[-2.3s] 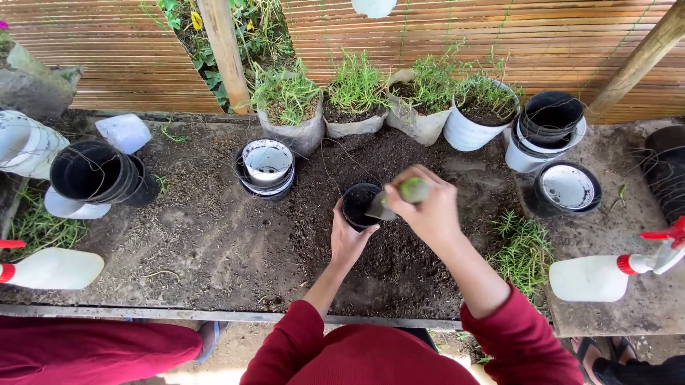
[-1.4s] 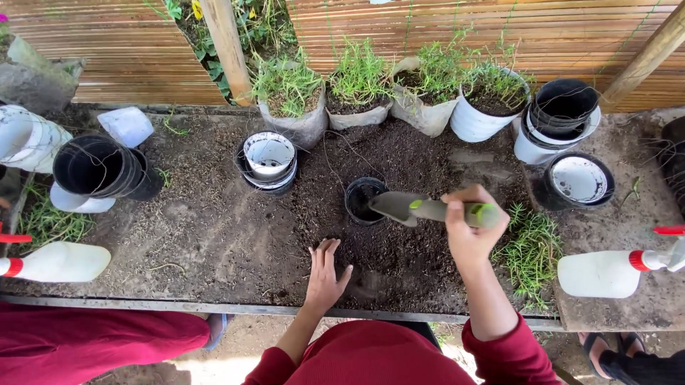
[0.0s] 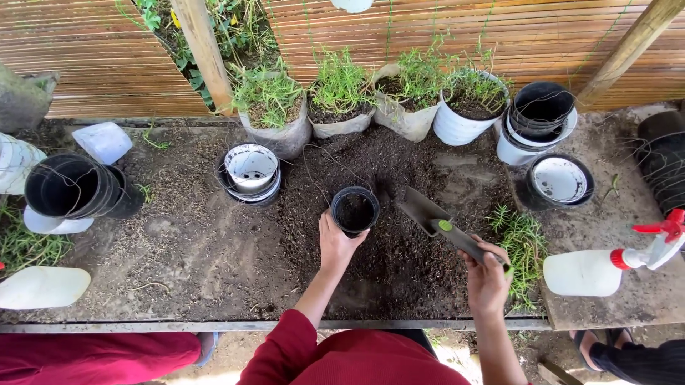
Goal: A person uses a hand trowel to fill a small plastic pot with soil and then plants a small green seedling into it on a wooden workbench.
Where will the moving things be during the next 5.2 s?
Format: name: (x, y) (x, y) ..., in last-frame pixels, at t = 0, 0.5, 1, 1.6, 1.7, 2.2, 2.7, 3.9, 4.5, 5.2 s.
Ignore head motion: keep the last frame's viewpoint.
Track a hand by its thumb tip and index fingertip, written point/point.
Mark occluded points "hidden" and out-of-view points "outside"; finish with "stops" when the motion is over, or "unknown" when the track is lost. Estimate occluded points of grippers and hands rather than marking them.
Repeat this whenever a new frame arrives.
hand trowel with green-accented handle: (443, 227) (391, 211) (366, 184) (375, 204) (386, 207) (446, 231) (453, 221) (422, 200) (440, 202) (387, 213)
left hand: (370, 230)/(337, 211) (372, 231)/(340, 211) (370, 232)/(339, 211) (367, 233)/(336, 217) (369, 234)/(338, 216) (366, 235)/(335, 218) (368, 235)/(335, 215) (334, 266)/(321, 242) (360, 246)/(320, 212) (374, 232)/(335, 196)
right hand: (486, 255)/(480, 250) (407, 197)/(407, 202) (357, 156)/(359, 162) (378, 178)/(378, 188) (393, 186)/(394, 194) (482, 255)/(476, 250) (505, 249)/(495, 242) (433, 230)/(432, 223) (486, 227)/(477, 222) (397, 198)/(397, 207)

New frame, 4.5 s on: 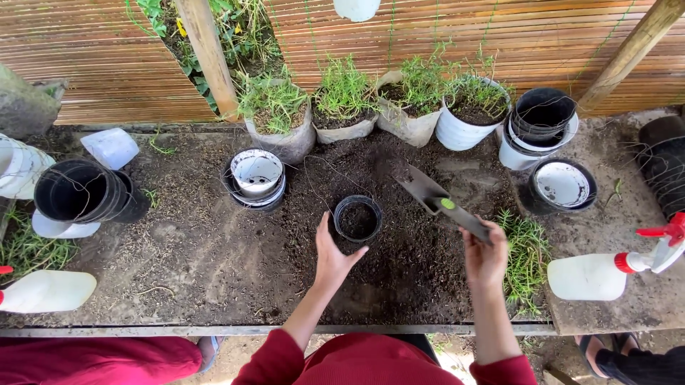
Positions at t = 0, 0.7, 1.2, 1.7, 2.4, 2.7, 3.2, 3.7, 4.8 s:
hand trowel with green-accented handle: (446, 205) (396, 215) (485, 214) (466, 227) (463, 213) (460, 200) (488, 246) (491, 238) (462, 217)
small black plastic pot with wire hanger: (358, 219) (359, 217) (365, 215) (378, 222) (381, 221) (375, 218) (370, 215) (384, 218) (384, 215)
left hand: (367, 249)/(327, 215) (380, 235)/(342, 200) (385, 232)/(343, 200) (399, 241)/(356, 208) (402, 235)/(362, 206) (398, 232)/(356, 203) (392, 231)/(350, 204) (401, 236)/(363, 207) (370, 256)/(357, 238)
right hand: (493, 230)/(483, 226) (406, 200)/(405, 209) (564, 230)/(552, 233) (496, 257)/(491, 252) (490, 234)/(482, 233) (489, 209)/(477, 211) (528, 274)/(524, 266) (530, 268)/(524, 262) (502, 237)/(493, 235)

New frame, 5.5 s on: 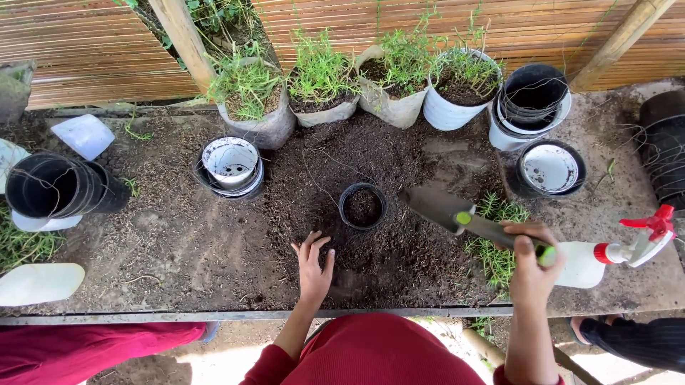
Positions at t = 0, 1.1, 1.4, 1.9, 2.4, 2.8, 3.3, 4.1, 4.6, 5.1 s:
hand trowel with green-accented handle: (464, 220) (409, 230) (398, 237) (444, 218) (439, 230) stops
small green seedling: hidden hidden hidden hidden hidden (506, 227) (430, 232) (438, 226) (441, 247) (409, 242)
green plant sprig: hidden hidden hidden hidden hidden hidden (429, 231) (392, 222) (456, 215) hidden
left hand: (331, 249)/(330, 239) (330, 237)/(330, 227) (363, 231)/(360, 212) (346, 235)/(344, 218) (330, 245)/(337, 233) (330, 247)/(336, 235) (409, 252)/(406, 232) (388, 248)/(390, 246) (459, 244)/(457, 219) (414, 251)/(423, 244)
right hand: (515, 234)/(511, 231) (440, 260)/(433, 250) (433, 269)/(427, 255) (430, 280)/(428, 258) (489, 237)/(501, 226) (511, 226)/(512, 223) (447, 224)/(443, 221) (462, 227)/(458, 224) (473, 245)/(468, 241) (433, 252)/(431, 253)

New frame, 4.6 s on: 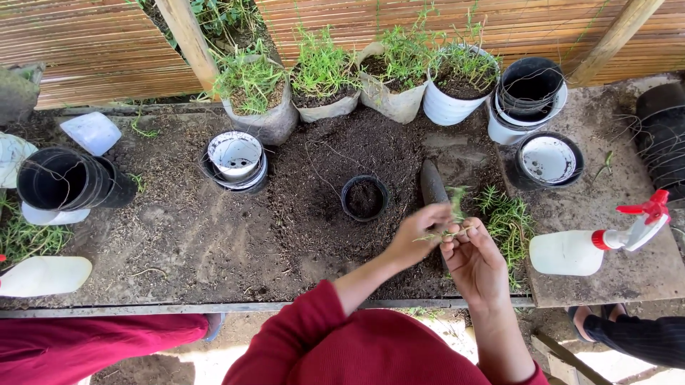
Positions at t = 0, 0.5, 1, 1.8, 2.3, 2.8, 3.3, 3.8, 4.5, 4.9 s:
hand trowel with green-accented handle: (435, 195) (435, 195) (445, 215) (469, 205) (412, 212) (455, 202) (436, 200) (447, 192) (437, 195) (468, 183)
small green seedling: (441, 234) (410, 230) (330, 200) (321, 196) (350, 188) (363, 193) stops
left hand: (458, 231)/(457, 208) (415, 238)/(423, 232) (344, 205)/(331, 189) (329, 196)/(332, 194) (356, 193)/(356, 188) (366, 197)/(366, 197) (368, 202)/(367, 192) (358, 205)/(362, 199) (353, 205)/(361, 193) (355, 210)/(362, 196)
right hand: (473, 232)/(468, 228) (434, 240)/(432, 241) (442, 274)/(457, 247) (495, 252)/(514, 235) (441, 240)/(453, 223) (479, 245)/(501, 230) (455, 242)/(481, 237) (476, 206)/(481, 216) (445, 221)/(473, 216) (500, 202)/(520, 206)

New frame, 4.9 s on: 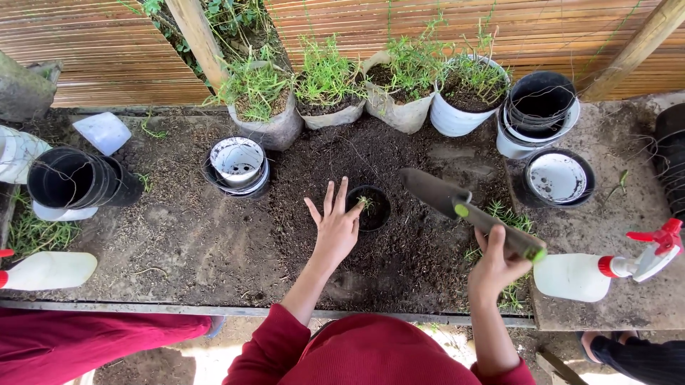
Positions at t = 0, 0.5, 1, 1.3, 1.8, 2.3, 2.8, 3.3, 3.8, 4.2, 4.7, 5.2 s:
hand trowel with green-accented handle: (462, 210) (453, 207) (438, 235) (427, 236) (435, 200) (464, 208) (424, 221) (450, 202) (452, 200) (492, 208) (488, 217) (430, 219)
small green seedling: (364, 202) (365, 202) (366, 199) (362, 200) (363, 195) (362, 200) (364, 202) (349, 212) stops
left hand: (355, 221)/(363, 206) (355, 218)/(363, 204) (370, 225)/(364, 201) (362, 219)/(361, 198) (347, 219)/(358, 196) (352, 220)/(367, 203) (352, 217)/(365, 198) (343, 216)/(357, 193) (366, 220)/(369, 203) (351, 221)/(345, 196) (358, 207)/(354, 189) (345, 216)/(339, 197)
right hand: (502, 223)/(524, 227) (491, 218)/(494, 227) (471, 254)/(495, 254) (447, 264)/(473, 258) (469, 206)/(489, 215) (506, 219)/(518, 229) (443, 239)/(468, 235) (485, 211)/(509, 221) (488, 214)/(491, 220) (539, 218)/(549, 229) (544, 248)/(575, 252) (465, 231)/(471, 237)

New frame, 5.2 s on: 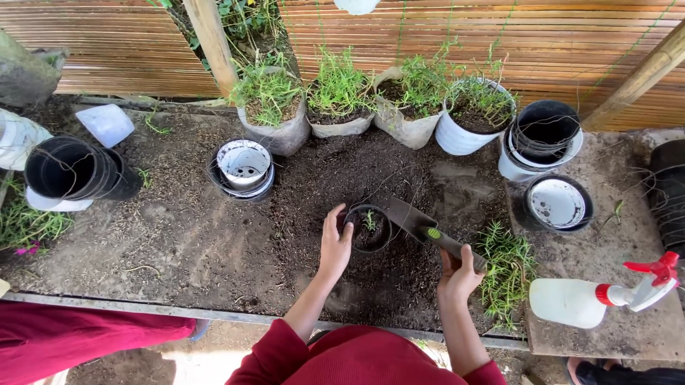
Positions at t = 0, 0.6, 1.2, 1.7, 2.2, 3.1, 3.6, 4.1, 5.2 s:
hand trowel with green-accented handle: (432, 233) (473, 248) (482, 258) (461, 263) (440, 259) (452, 269) (423, 262) (449, 272) (432, 244)
left hand: (349, 225)/(344, 205) (360, 236)/(372, 232) (346, 219)/(346, 215) (357, 215)/(355, 216) (362, 216)/(358, 216) (358, 265)/(357, 246) (360, 261)/(351, 232) stops
right hand: (466, 248)/(472, 254) (517, 267)/(531, 272) (524, 282)/(541, 294) (495, 281)/(502, 287) (468, 292)/(491, 294) (495, 290)/(519, 293) (448, 294)/(474, 291) (489, 303)/(519, 306) (465, 259)/(469, 265)

